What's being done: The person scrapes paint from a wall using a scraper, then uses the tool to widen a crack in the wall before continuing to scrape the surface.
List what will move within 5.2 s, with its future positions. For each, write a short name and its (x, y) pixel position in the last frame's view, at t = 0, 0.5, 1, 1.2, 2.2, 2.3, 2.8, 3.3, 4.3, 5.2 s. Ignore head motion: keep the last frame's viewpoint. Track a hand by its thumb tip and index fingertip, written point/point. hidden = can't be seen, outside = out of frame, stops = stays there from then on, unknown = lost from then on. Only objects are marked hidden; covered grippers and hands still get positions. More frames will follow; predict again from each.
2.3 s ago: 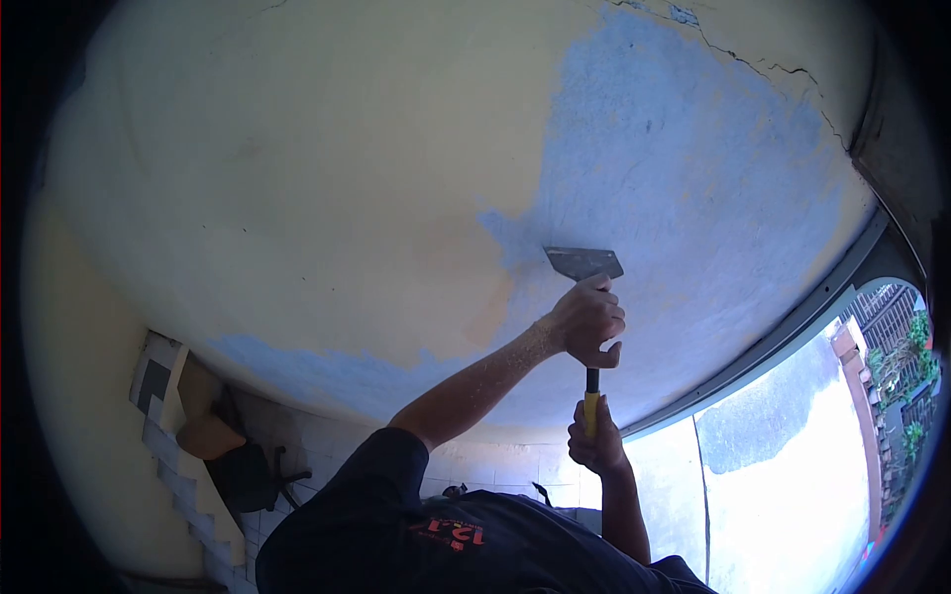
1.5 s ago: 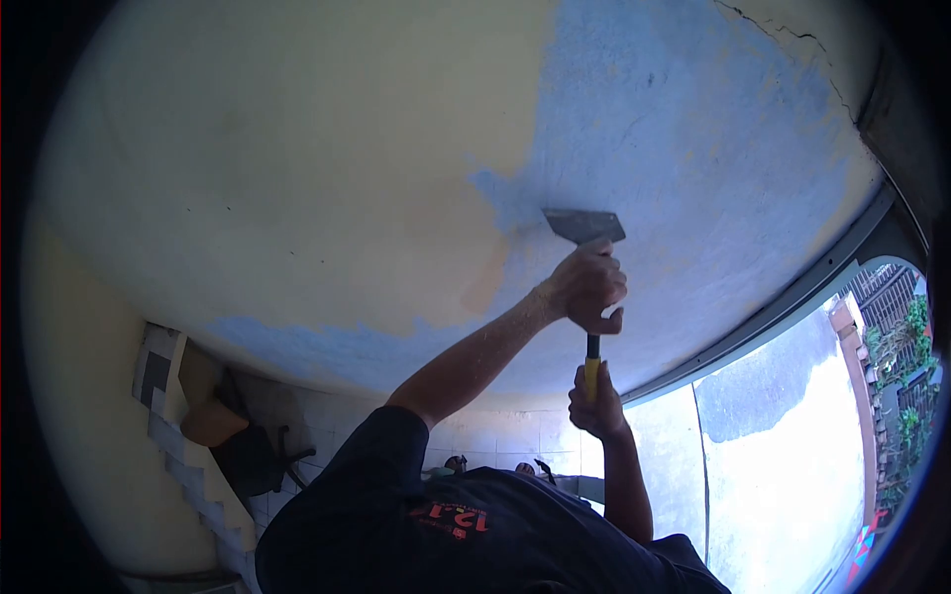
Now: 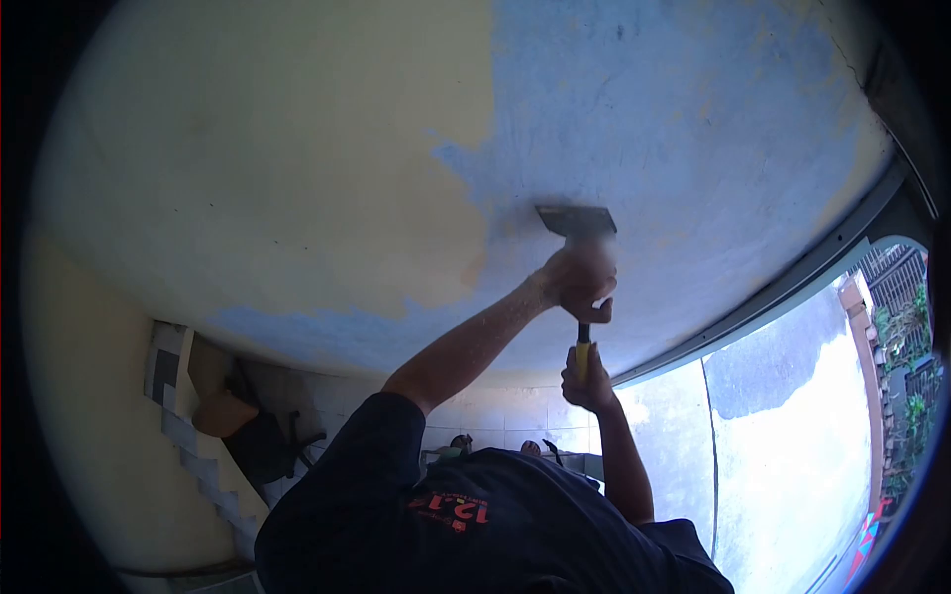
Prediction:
paint scraper with yellow and black handle: (585, 298) (581, 386) (668, 367) (689, 361) (536, 340) (535, 354) (508, 426) (532, 377) (532, 327) (542, 262)
left hand: (603, 302)/(589, 291) (529, 443)/(531, 434) (395, 490)/(399, 488) (431, 467)/(429, 466) (365, 489)/(367, 486) (375, 478)/(378, 477) (375, 466)/(379, 458) (430, 434)/(438, 430) (547, 362)/(549, 344) (557, 306)/(545, 286)
right hand: (595, 344)/(574, 368) (586, 424)/(581, 438) (639, 415)/(617, 410) (657, 387)/(639, 370) (536, 363)/(504, 375) (523, 369)/(493, 383) (507, 451)/(484, 466) (511, 423)/(506, 428) (551, 385)/(520, 396) (560, 334)/(529, 357)

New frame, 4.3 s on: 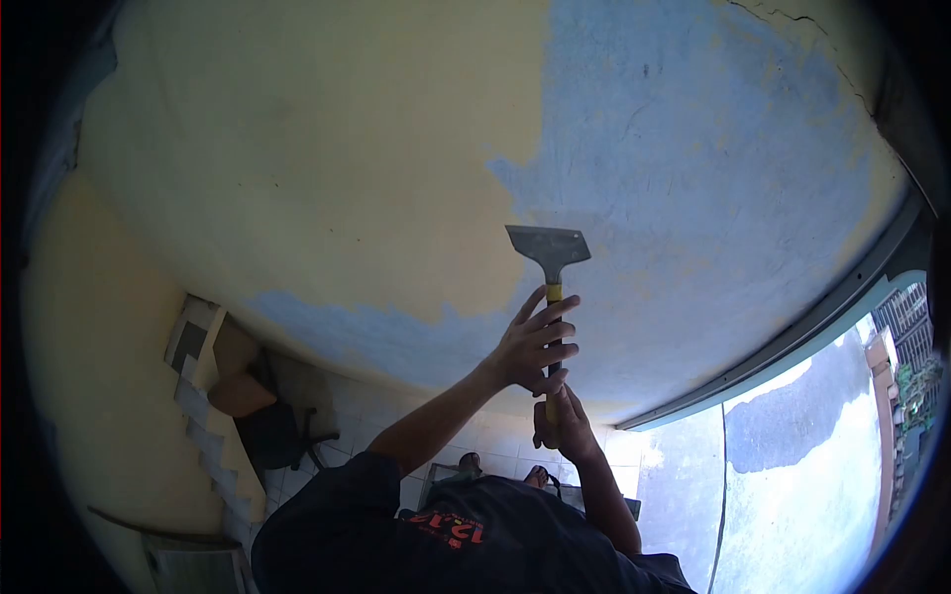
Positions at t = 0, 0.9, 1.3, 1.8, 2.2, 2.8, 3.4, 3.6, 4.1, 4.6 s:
paint scraper with yellow and black handle: (554, 331) (569, 272) (571, 252) (593, 163) (575, 282) (613, 158) (581, 267) (588, 235) (611, 149) (590, 259)
left hand: (564, 364)/(567, 347) (577, 311)/(569, 292) (584, 293)/(571, 272) (615, 227)/(592, 198) (588, 308)/(576, 288) (625, 189)/(612, 167) (598, 292)/(582, 273) (603, 261)/(588, 242) (634, 182)/(614, 159) (601, 280)/(590, 261)
right hand: (565, 388)/(536, 397) (579, 340)/(548, 358) (590, 324)/(555, 347) (620, 270)/(571, 297) (587, 352)/(555, 371) (634, 251)/(594, 279) (595, 346)/(561, 369) (606, 321)/(569, 346) (634, 257)/(591, 291) (606, 337)/(569, 363)

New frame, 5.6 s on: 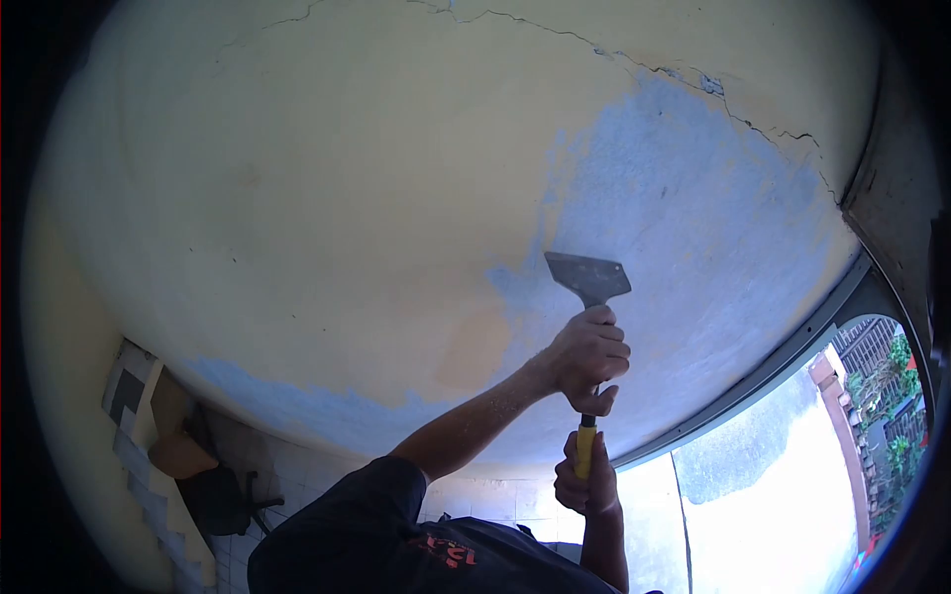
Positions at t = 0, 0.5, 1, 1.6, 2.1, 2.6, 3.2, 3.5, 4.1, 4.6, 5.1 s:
paint scraper with yellow and black handle: (593, 365) (645, 260) (587, 371) (642, 256) (576, 371) (639, 232) (639, 291) (681, 217) (681, 236) (672, 238) (591, 328)
left hand: (607, 392)/(597, 375) (666, 288)/(650, 271) (601, 398)/(591, 380) (663, 291)/(646, 273) (588, 394)/(580, 376) (662, 260)/(643, 237) (660, 316)/(642, 298) (700, 241)/(681, 222) (702, 259)/(681, 239) (689, 266)/(677, 245) (616, 350)/(595, 331)
right hand: (604, 432)/(575, 458) (661, 351)/(623, 386) (597, 438)/(567, 464) (656, 350)/(619, 384) (588, 436)/(559, 463) (659, 331)/(615, 368) (649, 378)/(613, 408) (696, 325)/(660, 367) (694, 333)/(657, 369) (683, 335)/(646, 369) (606, 408)/(569, 439)

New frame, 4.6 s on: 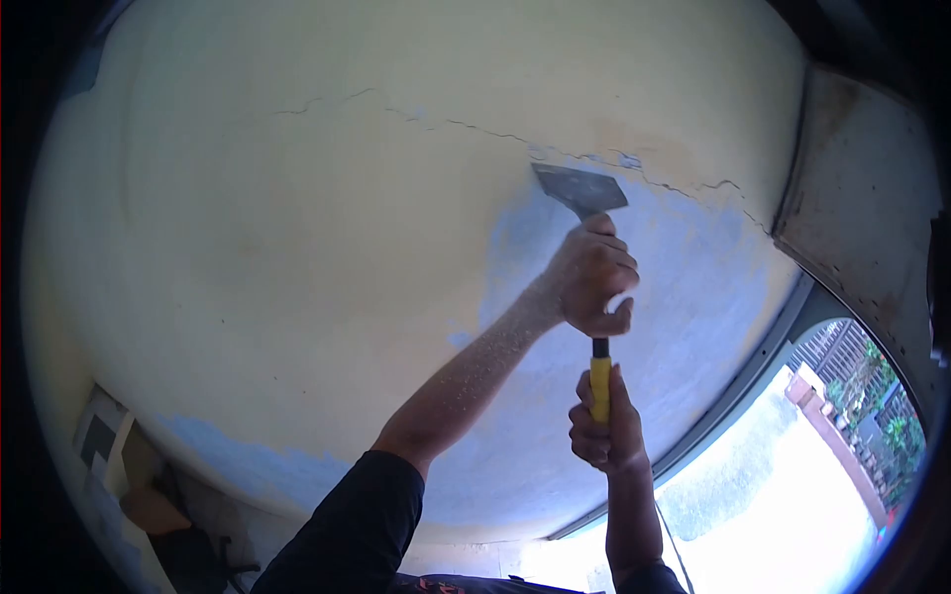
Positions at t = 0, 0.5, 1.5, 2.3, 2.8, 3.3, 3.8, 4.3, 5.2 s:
paint scraper with yellow and black handle: (599, 294) (539, 375) (546, 352) (554, 357) (571, 280) (578, 311) (582, 325) (591, 319) (563, 350)
left hand: (614, 314)/(602, 298) (561, 390)/(542, 376) (565, 363)/(551, 350) (572, 371)/(559, 356) (593, 293)/(573, 284) (598, 326)/(580, 313) (609, 334)/(586, 327) (615, 324)/(596, 318) (590, 358)/(570, 349)
right hand: (619, 371)/(590, 403) (561, 441)/(532, 471) (569, 424)/(534, 456) (575, 428)/(539, 462) (594, 366)/(556, 402) (597, 390)/(561, 424) (606, 400)/(572, 432) (612, 391)/(580, 423) (585, 419)/(553, 449)

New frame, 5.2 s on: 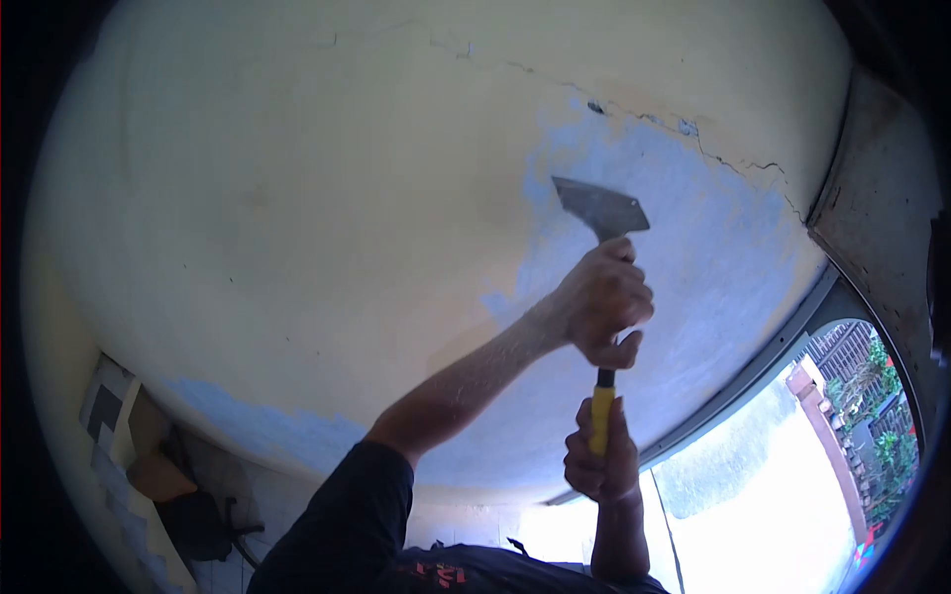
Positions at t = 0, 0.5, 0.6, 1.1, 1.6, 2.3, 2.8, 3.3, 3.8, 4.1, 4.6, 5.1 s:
paint scraper with yellow and black handle: (611, 321) (632, 277) (623, 317) (617, 314) (623, 293) (601, 341) (613, 312) (594, 311) (607, 292) (594, 317) (596, 328) (624, 264)
left hand: (638, 331)/(618, 320) (655, 296)/(633, 288) (650, 318)/(628, 312) (644, 318)/(622, 306) (648, 311)/(623, 299) (628, 352)/(605, 345) (634, 331)/(614, 320) (615, 327)/(597, 312) (629, 298)/(610, 291) (619, 326)/(598, 320) (623, 335)/(603, 326) (649, 280)/(628, 269)
right hand: (627, 395)/(592, 426) (648, 369)/(611, 405) (638, 388)/(605, 423) (636, 383)/(602, 418) (640, 377)/(604, 413) unknown

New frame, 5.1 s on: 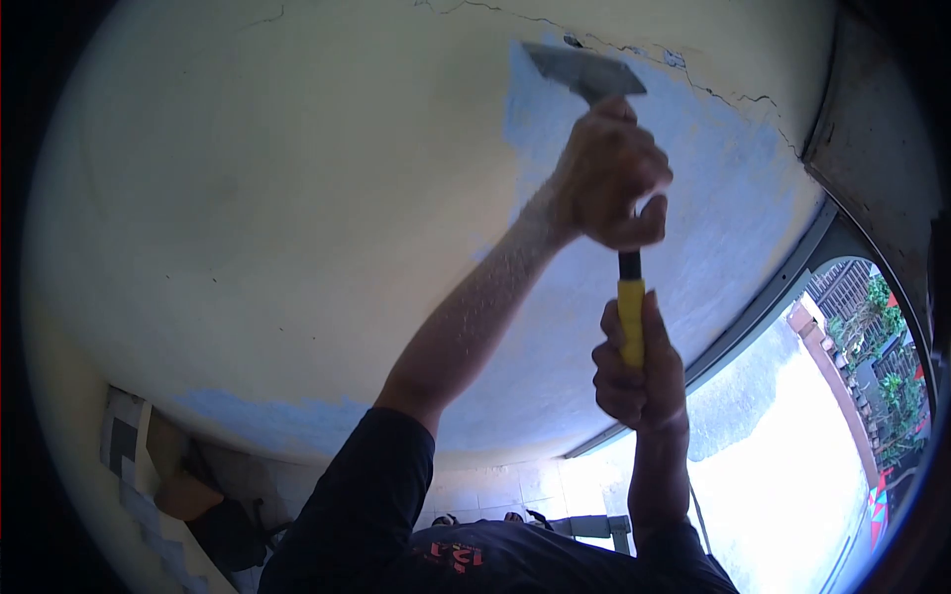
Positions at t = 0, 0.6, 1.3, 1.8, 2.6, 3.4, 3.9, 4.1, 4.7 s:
paint scraper with yellow and black handle: (623, 202) (626, 192) (634, 234) (545, 449) (509, 495) (430, 486) (520, 415) (543, 384) (559, 348)
left hand: (651, 218)/(627, 207) (655, 205)/(630, 192) (668, 264)/(648, 247) (383, 589)/(375, 587) (406, 559)/(406, 544) (370, 519)/(371, 517) (452, 461)/(455, 455) (527, 380)/(539, 359) (581, 356)/(557, 346)
right hand: (658, 298)/(619, 343) (660, 288)/(624, 331) (655, 336)/(612, 369) (575, 490)/(582, 490) (537, 513)/(545, 516) (452, 525)/(454, 520) (532, 481)/(506, 460) (564, 445)/(528, 433) (582, 414)/(550, 426)

